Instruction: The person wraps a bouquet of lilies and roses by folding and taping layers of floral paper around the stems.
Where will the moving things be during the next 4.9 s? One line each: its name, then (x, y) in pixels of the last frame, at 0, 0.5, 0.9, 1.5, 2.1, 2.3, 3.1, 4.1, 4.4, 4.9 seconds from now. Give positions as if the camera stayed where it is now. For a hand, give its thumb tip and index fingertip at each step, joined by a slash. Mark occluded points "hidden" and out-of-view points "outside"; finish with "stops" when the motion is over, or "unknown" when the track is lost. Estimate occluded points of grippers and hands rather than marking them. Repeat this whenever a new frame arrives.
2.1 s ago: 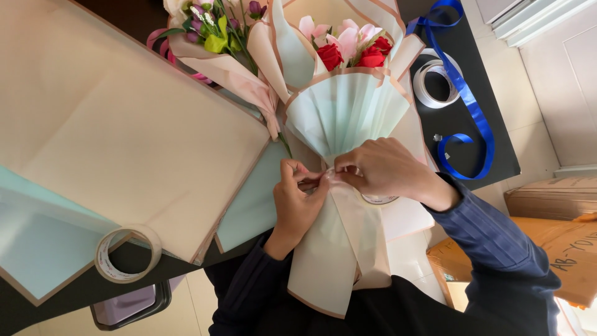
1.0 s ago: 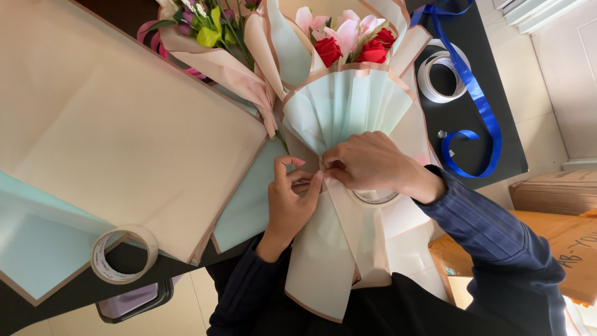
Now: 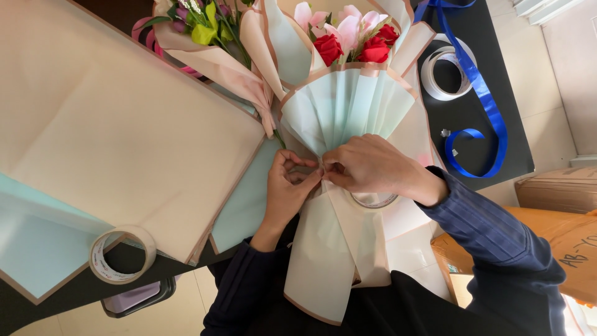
roll of clear tape: (374, 195) (374, 195) (374, 195) (371, 195) hidden hidden hidden hidden hidden (394, 192)
left hand: (323, 169)/(301, 162) (319, 169)/(313, 167) (332, 183)/(314, 164) (329, 184)/(320, 176) (328, 183)/(321, 177) (327, 183)/(321, 179) (326, 183)/(317, 175) (320, 185)/(325, 182) (324, 184)/(321, 179) (325, 184)/(294, 168)
right hand: (328, 172)/(339, 178) (329, 172)/(340, 179) (330, 174)/(343, 181) (345, 178)/(341, 174) (364, 180)/(362, 187) (370, 180)/(362, 185) (356, 177)/(357, 191) (343, 169)/(356, 187) (347, 182)/(348, 190) (378, 195)/(377, 193)

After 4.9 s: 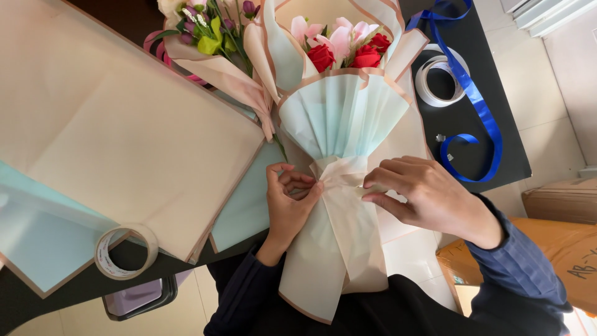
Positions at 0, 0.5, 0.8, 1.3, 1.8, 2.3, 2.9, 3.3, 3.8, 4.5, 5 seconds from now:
roll of clear tape: (384, 189) (384, 173) (391, 177) (380, 185) (380, 183) (375, 187) (371, 183) (368, 184) (368, 184) (386, 177) (402, 168)
left hand: (320, 184)/(290, 169) (320, 183)/(296, 166) (319, 184)/(297, 165) (319, 183)/(305, 170) (319, 182)/(310, 177) (320, 185)/(333, 182) (319, 185)/(336, 176) (321, 183)/(334, 176) (330, 183)/(331, 176) (324, 183)/(323, 183) (325, 185)/(325, 185)
right hand: (368, 191)/(366, 189) (380, 192)/(371, 186) (376, 206)/(366, 199) (377, 213)/(371, 169) (377, 212)/(362, 173) (373, 212)/(349, 175) (359, 215)/(347, 171) (352, 212)/(341, 172) (353, 213)/(338, 173) (363, 197)/(350, 192) (376, 184)/(370, 178)

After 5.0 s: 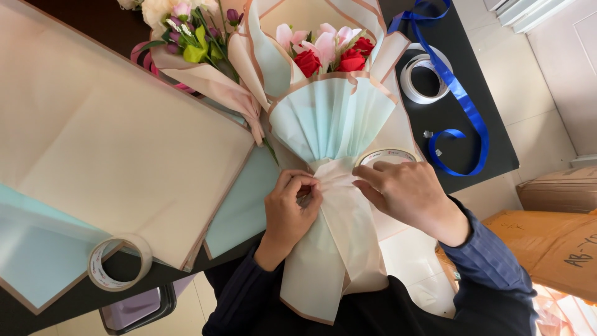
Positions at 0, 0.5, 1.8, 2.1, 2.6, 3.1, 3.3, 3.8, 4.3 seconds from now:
wrapped bouquet of lilies and red roses: (330, 129) (329, 129) (321, 127) (321, 129) (320, 129) (317, 129) stops
left hand: (315, 185)/(315, 185) (316, 185)/(315, 184) (310, 188)/(277, 166) (301, 187)/(278, 161) (296, 180)/(268, 151) (306, 189)/(265, 154) stops
right hand: (364, 181)/(358, 175) (342, 178)/(346, 175) (323, 173)/(318, 179) (322, 175)/(319, 181) (321, 175)/(318, 179) (321, 175)/(317, 178) (319, 173)/(318, 181) (316, 175)/(319, 187) (304, 175)/(309, 181)

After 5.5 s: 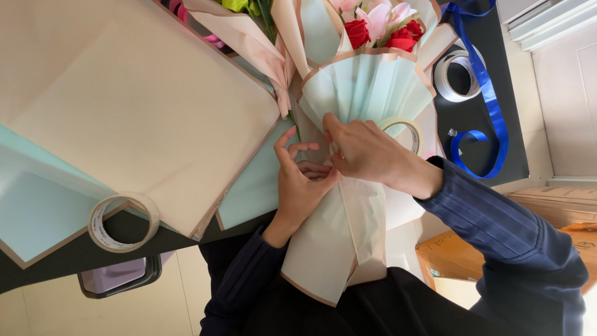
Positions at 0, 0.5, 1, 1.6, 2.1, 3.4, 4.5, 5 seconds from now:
wrapped bouquet of lilies and red roses: (361, 106) (361, 107) (363, 110) (368, 108) (367, 109) (370, 114) (152, 68) (60, 124)
roll of clear tape: (398, 139) (398, 139) (398, 139) hidden hidden hidden (410, 188) (305, 194)
left hand: (337, 172)/(292, 128) (338, 172)/(303, 133) (339, 172)/(308, 133) (338, 170)/(311, 137) (335, 168)/(313, 137) (373, 150)/(337, 134) (226, 169)/(179, 117) (168, 185)/(113, 144)
right hand: (336, 156)/(331, 141) (337, 160)/(336, 137) (362, 150)/(362, 148) (379, 170)/(379, 176) (392, 162)/(384, 167) (406, 166)/(389, 168) (413, 240)/(376, 230) (311, 256)/(284, 247)

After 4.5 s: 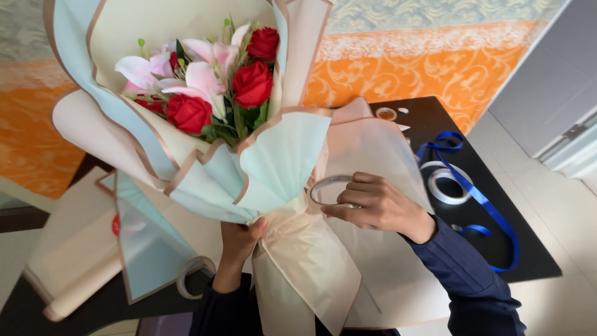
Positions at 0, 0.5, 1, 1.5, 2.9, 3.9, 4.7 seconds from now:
wrapped bouquet of lilies and red roses: (244, 168) (201, 193) (211, 202) (213, 192) (299, 154) (315, 153) (247, 192)
roll of clear tape: (333, 190) (290, 188) (288, 186) hidden (262, 196) hidden hidden
left hand: (268, 218)/(250, 191) (236, 230)/(217, 206) (234, 259)/(215, 233) (252, 232)/(231, 206) (264, 203)/(268, 176) (266, 220)/(273, 191) (236, 248)/(239, 234)
right hand: (333, 208)/(323, 212) (289, 210)/(281, 212) (270, 200)/(270, 199) (283, 187)/(265, 191) (319, 209)/(305, 174) (321, 210)/(306, 196) (289, 220)/(277, 220)

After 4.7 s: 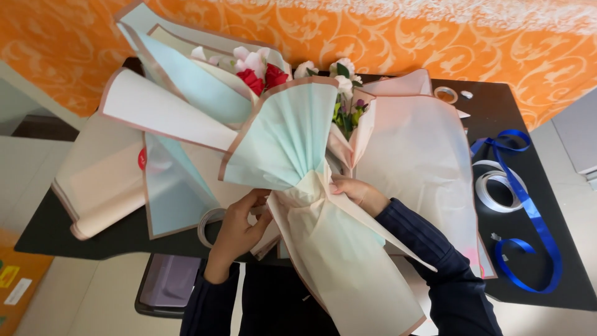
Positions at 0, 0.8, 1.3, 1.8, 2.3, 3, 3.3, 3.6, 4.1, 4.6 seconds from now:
wrapped bouquet of lilies and red roses: (285, 149) (287, 149) (285, 141) (286, 145) (278, 143) (276, 145) (287, 145) (287, 139) (298, 134) (316, 134)
roll of clear tape: hidden hidden hidden hidden hidden (356, 168) (351, 168) (373, 166) (382, 161) (360, 175)
left hand: (269, 207)/(275, 194) (278, 204)/(286, 198) (271, 183)/(279, 159) (317, 212)/(291, 177) (288, 202)/(288, 184) (278, 196)/(278, 179) (288, 196)/(286, 178) (292, 192)/(291, 179) (299, 194)/(297, 179) (311, 193)/(311, 181)
right hand: (324, 188)/(310, 185) (327, 180)/(317, 184) (324, 189)/(315, 164) (299, 195)/(304, 163) (326, 183)/(322, 171) (340, 173)/(339, 162) (339, 174)/(341, 170) (361, 176)/(362, 178) (368, 172)/(370, 175) (352, 176)/(353, 175)

